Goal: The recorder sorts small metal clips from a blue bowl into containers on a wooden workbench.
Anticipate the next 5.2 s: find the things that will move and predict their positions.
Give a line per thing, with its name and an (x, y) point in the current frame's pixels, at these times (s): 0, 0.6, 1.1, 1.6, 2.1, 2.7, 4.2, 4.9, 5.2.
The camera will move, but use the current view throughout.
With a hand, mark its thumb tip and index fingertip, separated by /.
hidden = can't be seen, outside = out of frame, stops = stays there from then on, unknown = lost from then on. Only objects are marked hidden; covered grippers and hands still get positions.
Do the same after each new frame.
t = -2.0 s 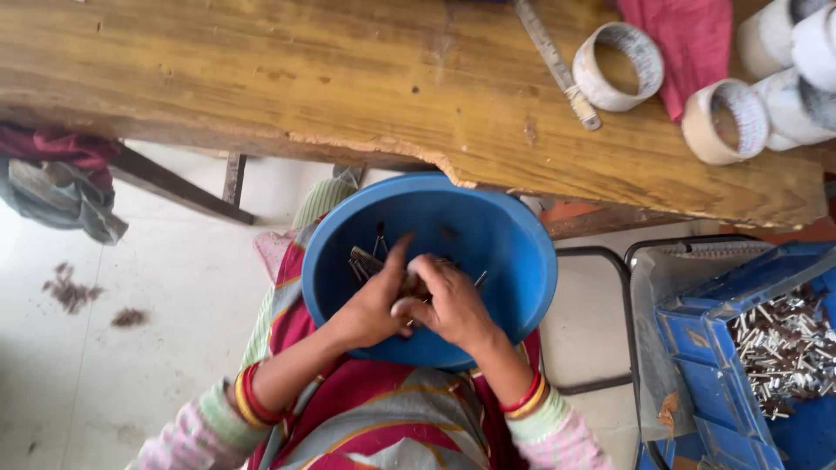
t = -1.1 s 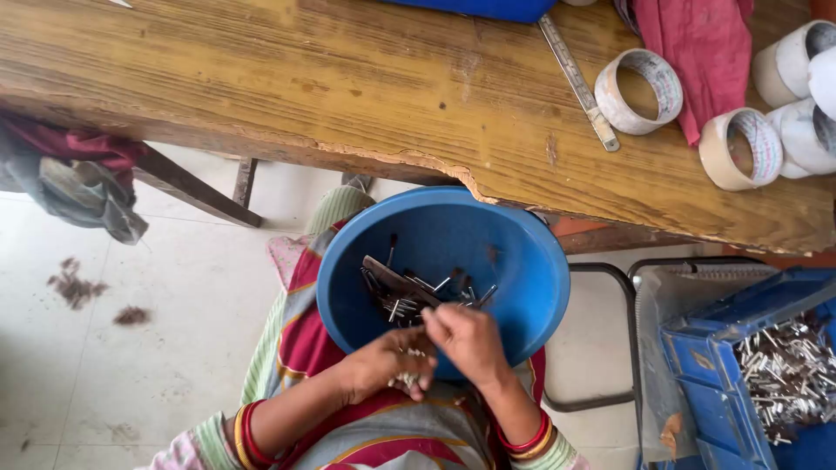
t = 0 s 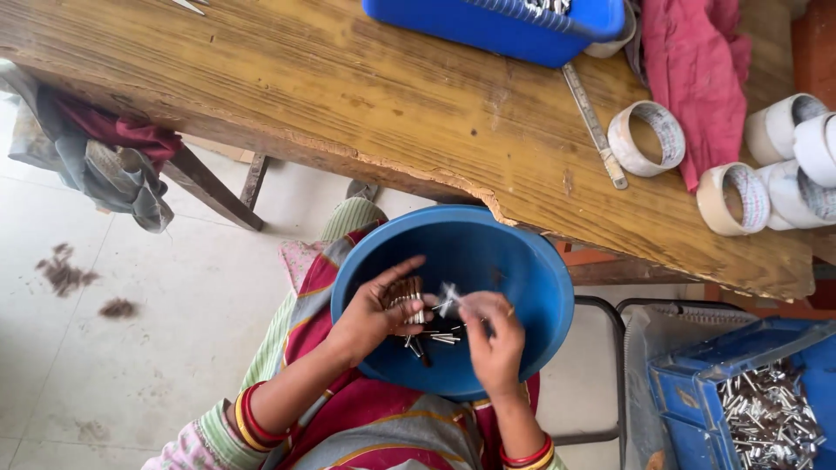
bunch of metal-ferruled brown brush tips: (405, 300) (413, 302) (413, 301) (419, 304) (436, 316) (428, 336) (384, 294) (442, 323) (429, 315)
small grey metal comb: (451, 300) (442, 319) (440, 315) (455, 310) (435, 299) (412, 287) (435, 309) (450, 297) (450, 302)
left hand: (419, 306)/(420, 261) (439, 327)/(427, 246) (434, 322)/(422, 241) (439, 323)/(426, 245) (449, 327)/(447, 271) (436, 331)/(446, 301) (396, 293)/(395, 265) (448, 340)/(441, 255) (445, 334)/(433, 248)
right hand: (463, 307)/(459, 296) (453, 305)/(449, 297) (448, 303)/(446, 299) (455, 304)/(449, 294) (445, 303)/(440, 287) (403, 361)/(424, 296) (465, 336)/(446, 309) (455, 304)/(449, 296) (453, 302)/(444, 294)

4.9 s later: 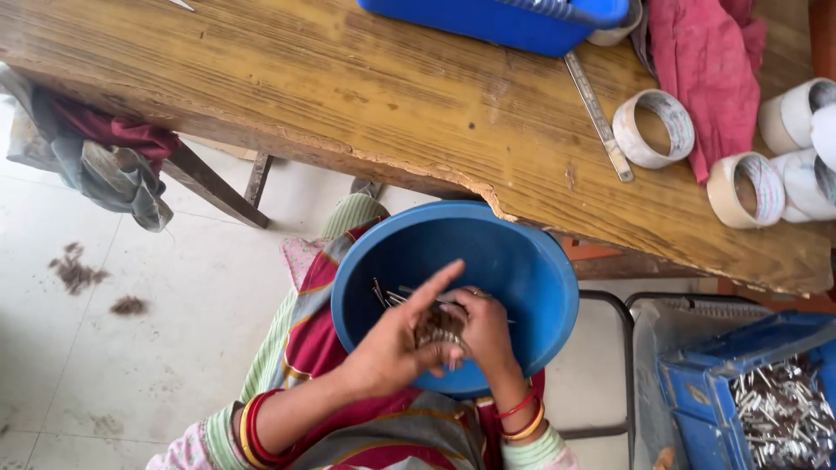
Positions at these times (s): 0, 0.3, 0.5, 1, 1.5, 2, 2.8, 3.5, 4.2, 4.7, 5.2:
bunch of metal-ferruled brown brush tips: (439, 328) (425, 320) (427, 324) (424, 314) (426, 310) (407, 308) (404, 327) (408, 309) (421, 320) (421, 314) (410, 306)
small grey metal comb: (448, 300) (448, 306) (450, 302) (449, 298) (440, 307) (432, 291) (437, 306) (455, 287) (447, 306) (437, 318) (435, 327)
left hand: (445, 345)/(437, 259) (441, 339)/(429, 252) (441, 339)/(424, 251) (437, 327)/(426, 244) (441, 330)/(429, 242) (433, 319)/(431, 288) (423, 315)/(429, 294) (419, 311)/(420, 265) (436, 337)/(418, 246) (441, 333)/(421, 238) (429, 328)/(414, 237)
right hand: (452, 307)/(447, 300) (450, 306)/(441, 298) (452, 304)/(442, 299) (457, 300)/(449, 294) (459, 299)/(450, 291) (428, 311)/(421, 289) (421, 324)/(421, 295) (461, 310)/(458, 297) stops

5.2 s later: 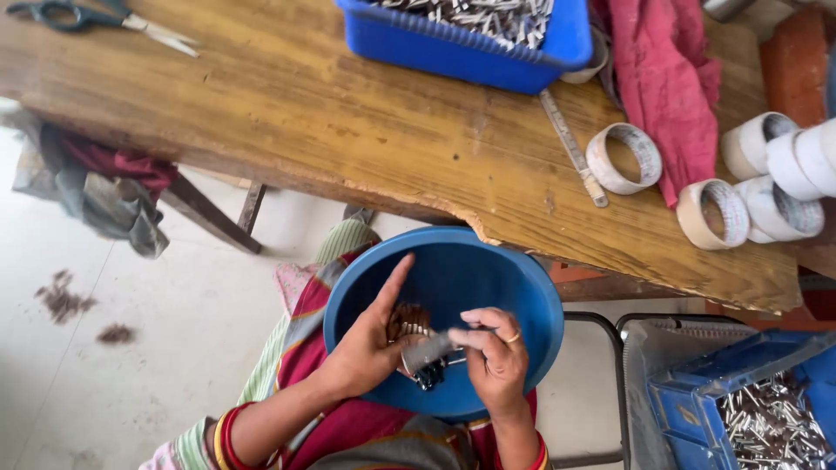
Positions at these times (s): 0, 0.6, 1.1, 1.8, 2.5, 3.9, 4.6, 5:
bunch of metal-ferruled brown brush tips: (410, 328) (418, 326) (413, 326) (427, 345) (447, 348) (407, 335) (408, 335) (440, 346)
small grey metal comb: (435, 347) (436, 331) (443, 346) (458, 310) (399, 316) (436, 334) (435, 352) (448, 317)
left hand: (429, 349)/(413, 261) (438, 351)/(423, 266) (435, 351)/(416, 261) (441, 360)/(437, 282) (441, 335)/(450, 321) (419, 337)/(418, 280) (436, 359)/(419, 268) (449, 363)/(437, 270)
right hand: (461, 325)/(454, 320) (462, 320)/(456, 315) (463, 322)/(458, 318) (466, 318)/(459, 312) (430, 368)/(422, 320) (454, 339)/(450, 335) (455, 331)/(447, 326) (462, 325)/(455, 320)

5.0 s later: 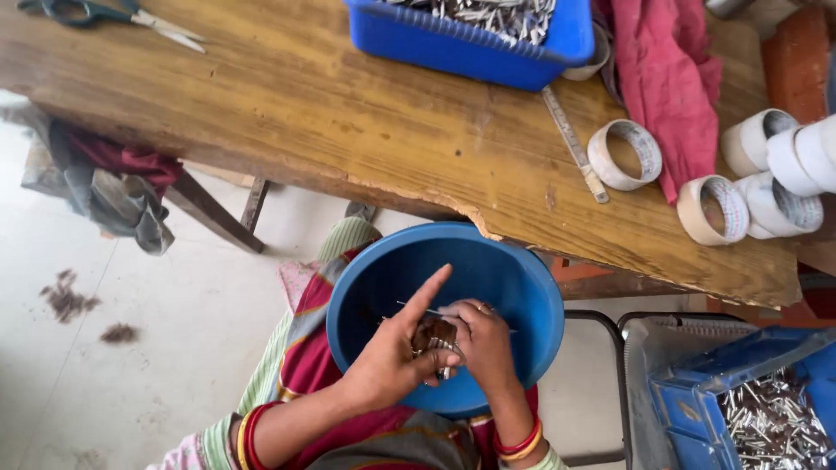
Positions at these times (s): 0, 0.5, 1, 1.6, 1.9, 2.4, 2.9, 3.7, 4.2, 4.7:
bunch of metal-ferruled brown brush tips: (436, 341) (430, 345) (418, 355) (347, 333) (398, 327) (412, 340) (414, 341) (413, 351) (375, 333) (406, 335)
small grey metal comb: (444, 313) (446, 311) (450, 335) (416, 334) (434, 324) (429, 312) (437, 312) (422, 322) (413, 327) (425, 326)
left hand: (445, 358)/(433, 266) (442, 355)/(432, 276) (409, 343)/(421, 334) (349, 309)/(360, 305) (406, 324)/(405, 279) (422, 346)/(414, 270) (427, 352)/(423, 284) (419, 329)/(428, 320) (384, 310)/(390, 289) (420, 352)/(409, 275)
right hand: (458, 321)/(451, 316) (450, 321)/(444, 315) (412, 378)/(416, 314) (393, 345)/(392, 342) (448, 321)/(446, 311) (439, 314)/(431, 308) (450, 322)/(437, 313) (402, 381)/(411, 302) (417, 319)/(416, 307) (443, 330)/(426, 320)

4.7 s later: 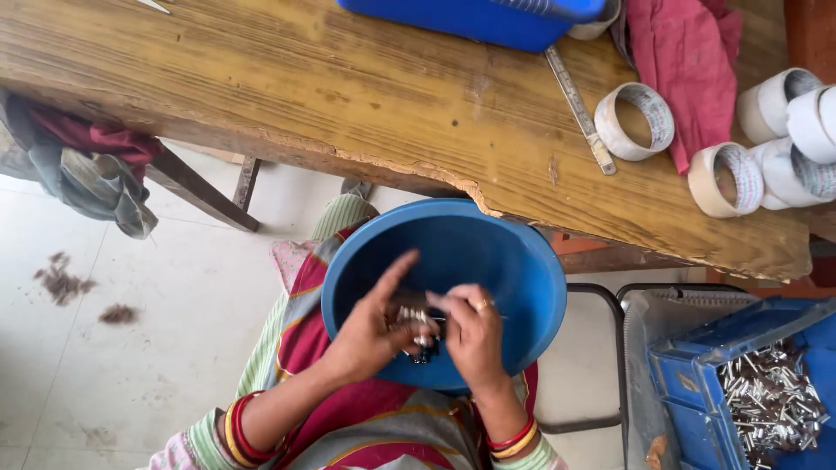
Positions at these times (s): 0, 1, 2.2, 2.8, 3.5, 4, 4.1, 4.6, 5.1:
small grey metal comb: (428, 305) (438, 315) hidden (592, 300) (447, 310) (444, 302) (443, 310) (399, 339) (399, 339)
bunch of metal-ferruled brown brush tips: hidden hidden hidden (466, 336) (414, 338) (440, 343) (424, 346) (407, 336) (404, 320)
left hand: (424, 333)/(412, 254) (434, 331)/(420, 241) outside/(808, 374) (447, 282)/(432, 239) (404, 353)/(396, 315) (425, 342)/(428, 332) (412, 345)/(417, 336) (412, 294)/(426, 299) (411, 290)/(425, 288)
right hand: (447, 310)/(429, 301) (448, 297)/(444, 294) (652, 355)/(649, 347) (528, 306)/(523, 290) (429, 296)/(432, 279) (431, 293)/(434, 275) (432, 302)/(433, 275) (426, 311)/(424, 289) (428, 322)/(427, 314)

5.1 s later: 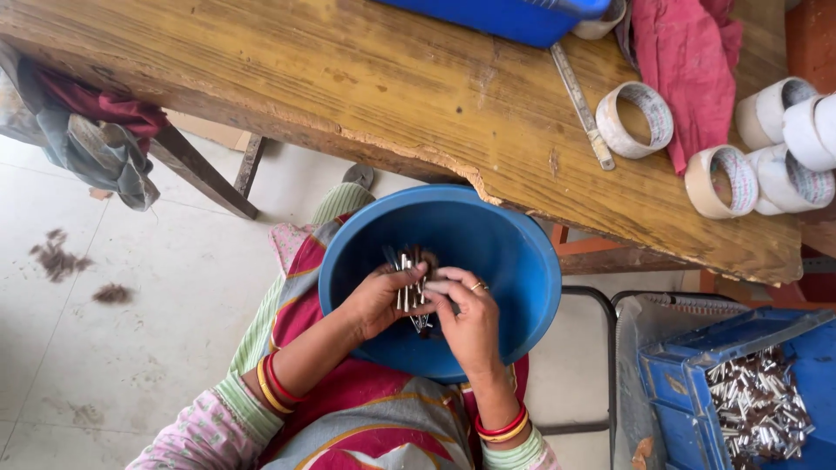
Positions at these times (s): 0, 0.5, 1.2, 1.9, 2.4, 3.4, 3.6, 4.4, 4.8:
bunch of metal-ferruled brown brush tips: (410, 283) (401, 299) (439, 306) (419, 302) (414, 294) (433, 299) (437, 310) (474, 278) (474, 287)
left hand: (416, 264)/(429, 263) (392, 306)/(393, 302) (416, 318)/(425, 304) (434, 305)/(442, 290) (427, 286)/(435, 280) (438, 308)/(447, 260) (440, 327)/(452, 260) (403, 285)/(408, 268) (425, 280)/(425, 268)
right hand: (432, 292)/(431, 284) (609, 380)/(622, 372) (433, 306)/(437, 277) (398, 333)/(418, 262) (434, 290)/(433, 274) (404, 326)/(417, 266) (420, 306)/(441, 295) (491, 250)/(476, 265) (491, 255)/(472, 269)

